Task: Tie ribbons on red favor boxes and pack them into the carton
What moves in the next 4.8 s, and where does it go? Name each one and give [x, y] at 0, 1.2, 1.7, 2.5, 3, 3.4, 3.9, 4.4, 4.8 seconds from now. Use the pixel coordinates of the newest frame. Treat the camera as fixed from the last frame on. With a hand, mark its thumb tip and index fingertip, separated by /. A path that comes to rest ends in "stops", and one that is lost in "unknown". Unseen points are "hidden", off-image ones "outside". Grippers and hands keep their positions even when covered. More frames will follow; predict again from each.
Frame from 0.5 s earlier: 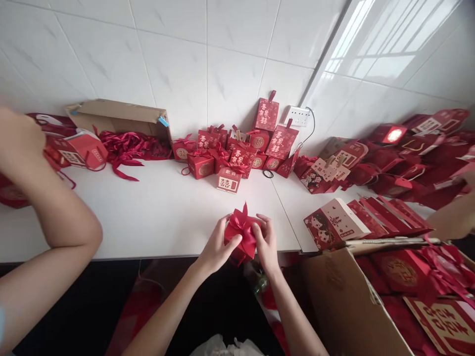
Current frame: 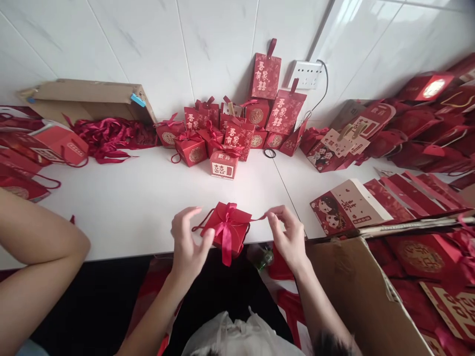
cream and red box with cartoon faces: [347, 208] hidden hidden [395, 200] stops
left hand: [209, 224]/[201, 209] [218, 215]/[215, 199] [218, 217]/[216, 201] [222, 213]/[215, 223] [212, 219]/[208, 232] [221, 217]/[216, 230] [221, 216]/[217, 229] [220, 213]/[205, 231] [219, 219]/[212, 235]

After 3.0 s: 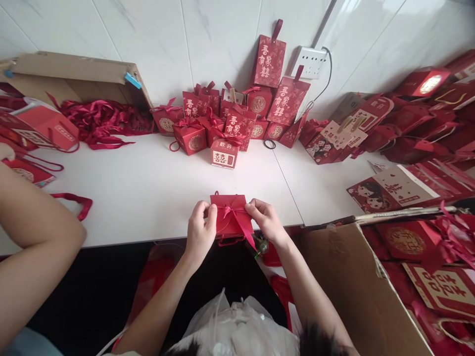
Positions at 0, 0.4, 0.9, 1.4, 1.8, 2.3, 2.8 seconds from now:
red hexagonal favor box with ribbon bow: [231, 218] [232, 218] [232, 217] [238, 217] [237, 218] [241, 213] [315, 259]
left hand: [214, 206]/[211, 219] [223, 203]/[219, 216] [224, 203]/[220, 215] [223, 200]/[208, 217] [221, 206]/[215, 221] [241, 221]/[240, 224] [327, 334]/[330, 353]
right hand: [245, 203]/[253, 216] [239, 219]/[232, 209] [237, 242]/[233, 241] [281, 233]/[272, 241] [254, 204]/[260, 218] [243, 236]/[259, 192] [300, 272]/[378, 278]

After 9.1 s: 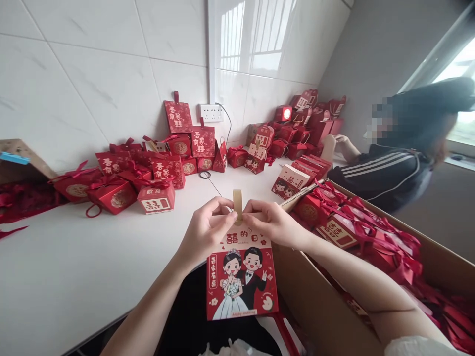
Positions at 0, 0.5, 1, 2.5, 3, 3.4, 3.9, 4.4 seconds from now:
bride-and-groom favor box with gold loop: [241, 272] [294, 211] [329, 222] hidden hidden hidden hidden hidden
bride-and-groom favor box with gold loop: [255, 159] [255, 159] [255, 159] [255, 159] [255, 159] [253, 162] [238, 228] [221, 218]
left hand: [237, 214]/[234, 214] [272, 216]/[265, 188] [312, 207]/[308, 201] [306, 240]/[306, 243] [234, 198]/[238, 201] [222, 200]/[224, 200] [228, 182]/[233, 171] [213, 205]/[211, 208]
right hand: [242, 219]/[248, 225] [311, 182]/[308, 185] [335, 202]/[326, 200] unknown

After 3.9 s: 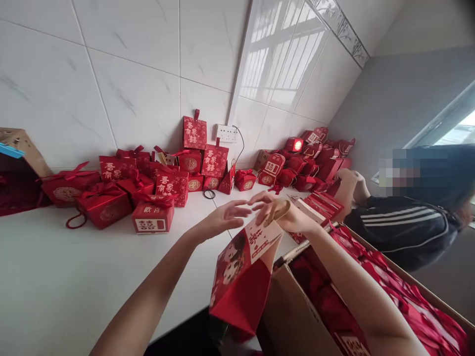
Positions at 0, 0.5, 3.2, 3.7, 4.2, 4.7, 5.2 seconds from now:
bride-and-groom favor box with gold loop: [243, 274] [221, 251] hidden hidden hidden hidden hidden
red favor box with clear window and red loop: hidden [264, 183] [264, 183] [264, 183] [264, 183] [261, 187] [240, 312]
left hand: [245, 220]/[249, 203] [219, 240]/[215, 242] [371, 336]/[357, 337] [367, 331]/[364, 341] [252, 240]/[251, 249] [235, 230]/[236, 236] [252, 261]/[257, 252]
right hand: [270, 220]/[258, 227] [231, 235]/[224, 234] unknown

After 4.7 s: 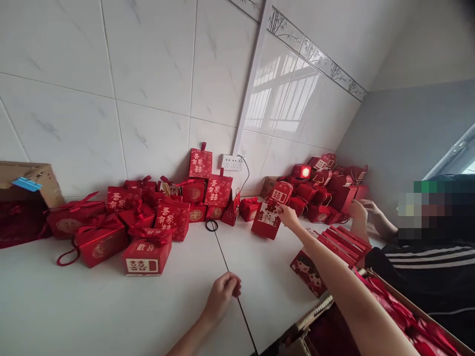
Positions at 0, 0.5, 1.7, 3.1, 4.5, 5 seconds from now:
red favor box with clear window and red loop: [268, 220] outside outside outside hidden hidden
left hand: [238, 277]/[238, 284] [251, 350]/[260, 326] outside/[242, 318] outside/[364, 350] unknown
right hand: [274, 209]/[273, 211] [259, 328]/[248, 310] [272, 341]/[275, 328] outside unknown

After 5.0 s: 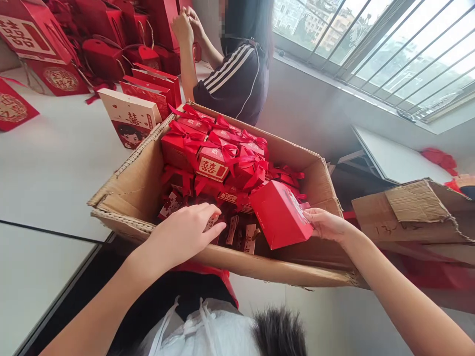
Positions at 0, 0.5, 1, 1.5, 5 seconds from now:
red favor box with clear window and red loop: [282, 214] [276, 236] [296, 203] [303, 200] hidden
small red box with gold emblem and bow: [13, 106] [13, 106] [13, 106] [13, 106] [52, 150]
right hand: [298, 217]/[295, 219] [286, 226]/[287, 226] [315, 197]/[315, 199] [335, 207]/[326, 207] outside

